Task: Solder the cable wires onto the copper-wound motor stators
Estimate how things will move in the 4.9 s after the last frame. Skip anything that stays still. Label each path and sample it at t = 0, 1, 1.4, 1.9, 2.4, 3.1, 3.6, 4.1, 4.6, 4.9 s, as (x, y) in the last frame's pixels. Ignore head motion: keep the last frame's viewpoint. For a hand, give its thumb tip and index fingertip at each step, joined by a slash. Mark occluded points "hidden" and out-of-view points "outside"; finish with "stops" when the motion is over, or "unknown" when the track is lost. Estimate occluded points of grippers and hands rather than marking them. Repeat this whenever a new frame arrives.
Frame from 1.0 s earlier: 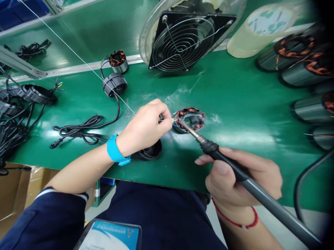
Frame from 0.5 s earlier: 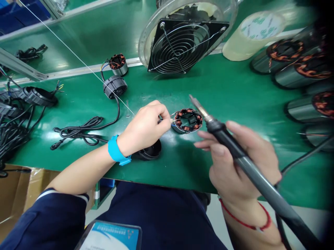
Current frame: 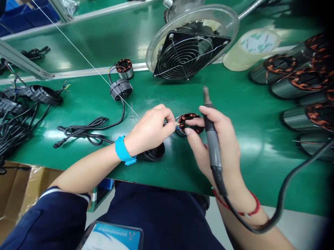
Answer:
soldering iron: (212, 139) (219, 146) (216, 134) (242, 171) (238, 171) (237, 146) (211, 127) (197, 128) (201, 129) (208, 126)
black cable with round cap: (153, 151) (153, 152) (152, 147) (153, 148) (154, 148) (154, 148) (151, 147) (150, 138) (151, 135) (150, 132)
solder wire: (128, 105) (136, 98) (132, 96) (134, 98) (135, 98) (134, 98) (127, 100) (124, 101) (126, 93) (122, 84)
left hand: (171, 122)/(171, 128) (172, 125)/(174, 132) (171, 121)/(173, 126) (171, 120)/(173, 128) (171, 120)/(175, 127) (172, 119)/(175, 125) (169, 121)/(169, 117) (178, 119)/(174, 122) (181, 113)/(176, 120) (172, 120)/(164, 122)
right hand: (185, 130)/(195, 110) (190, 138)/(193, 117) (192, 125)/(200, 104) (214, 156)/(221, 146) (211, 156)/(218, 146) (205, 133)/(210, 112) (187, 126)/(186, 104) (181, 132)/(181, 112) (187, 129)/(186, 109) (193, 127)/(192, 106)

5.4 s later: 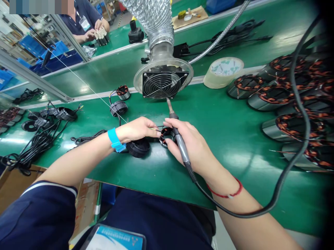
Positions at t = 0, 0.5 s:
left hand: (163, 135)/(156, 138) (149, 129)/(147, 133)

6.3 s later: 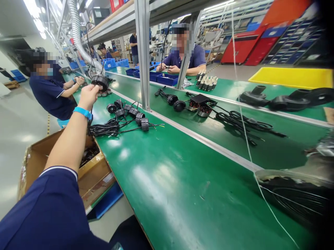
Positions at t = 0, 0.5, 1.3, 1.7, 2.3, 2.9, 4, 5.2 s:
black cable with round cap: hidden hidden hidden (226, 223) (205, 247) (205, 247) (205, 247) outside
solder wire: (261, 191) (261, 191) (261, 191) (261, 191) (186, 141) (183, 150) (181, 152) (188, 176)
left hand: (98, 88)/(101, 92) (140, 121)/(138, 118) unknown

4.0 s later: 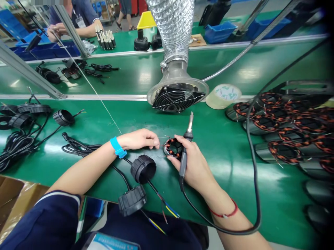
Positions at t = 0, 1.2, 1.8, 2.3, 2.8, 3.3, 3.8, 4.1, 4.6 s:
soldering iron: (185, 153) (199, 152) (205, 160) (197, 159) (205, 158) (204, 164) (226, 180) (221, 185) (215, 181)
copper-wound stator: (174, 149) (185, 145) (186, 148) stops
black cable with round cap: (143, 169) (148, 166) (146, 155) (144, 157) (148, 158) (147, 158) (145, 149) stops
solder wire: (114, 122) (125, 136) (122, 120) (122, 119) (125, 125) (130, 123) (134, 115) stops
left hand: (162, 145)/(158, 150) (149, 188)/(147, 192) (155, 158)/(153, 158) (157, 159)/(158, 158) (169, 143)/(166, 149) (176, 151)/(174, 155) (171, 138)/(170, 142) stops
right hand: (170, 155)/(175, 137) (192, 158)/(190, 134) (184, 151)/(190, 136) (174, 152)/(183, 135) (178, 151)/(198, 136) (180, 151)/(197, 141) (204, 167)/(212, 157) (201, 172)/(210, 167) (195, 171)/(204, 164)

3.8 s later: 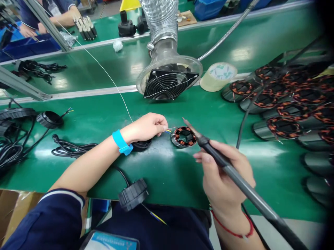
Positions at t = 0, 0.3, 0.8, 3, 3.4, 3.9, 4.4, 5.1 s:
soldering iron: (225, 165) (221, 171) (214, 167) (193, 138) (200, 137) (194, 140) (218, 165) (214, 172)
solder wire: (127, 109) (128, 110) (129, 110) (123, 114) (128, 109) (125, 115) stops
right hand: (202, 154)/(209, 143) (199, 160)/(208, 153) (192, 159)/(201, 151) (175, 131)/(183, 114) (178, 131)/(187, 113) (178, 135)/(180, 118) (196, 155)/(203, 142) (193, 162)/(201, 153)

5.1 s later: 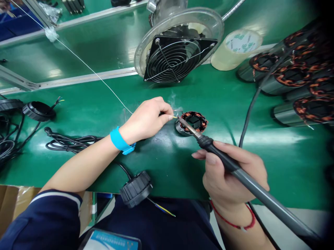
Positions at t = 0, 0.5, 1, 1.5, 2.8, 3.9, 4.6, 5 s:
soldering iron: (230, 165) (233, 164) (230, 139) (201, 128) (209, 127) (215, 128) (208, 126) (247, 165)
copper-wound stator: (191, 124) (191, 124) (191, 124) (185, 125) (192, 122) (192, 123) (186, 119) (191, 120)
black cable with round cap: (145, 132) (145, 132) (142, 131) (144, 132) (144, 134) (134, 127) (139, 132) (134, 126)
solder wire: (123, 103) (123, 103) (122, 103) (123, 104) (118, 97) (123, 106) (124, 102) (128, 105)
left hand: (169, 116)/(170, 122) (169, 115)/(171, 120) (169, 114)/(171, 119) (170, 113)/(170, 120) (167, 107)/(177, 111) (177, 122)/(177, 126) (167, 118)/(171, 124) (169, 120)/(172, 126)
right hand: (202, 153)/(214, 143) (206, 152)/(217, 142) (199, 123)/(201, 104) (185, 117)/(186, 100) (184, 124)/(197, 100) (184, 123)/(202, 101) (189, 121)/(197, 96) (219, 150)/(234, 137)

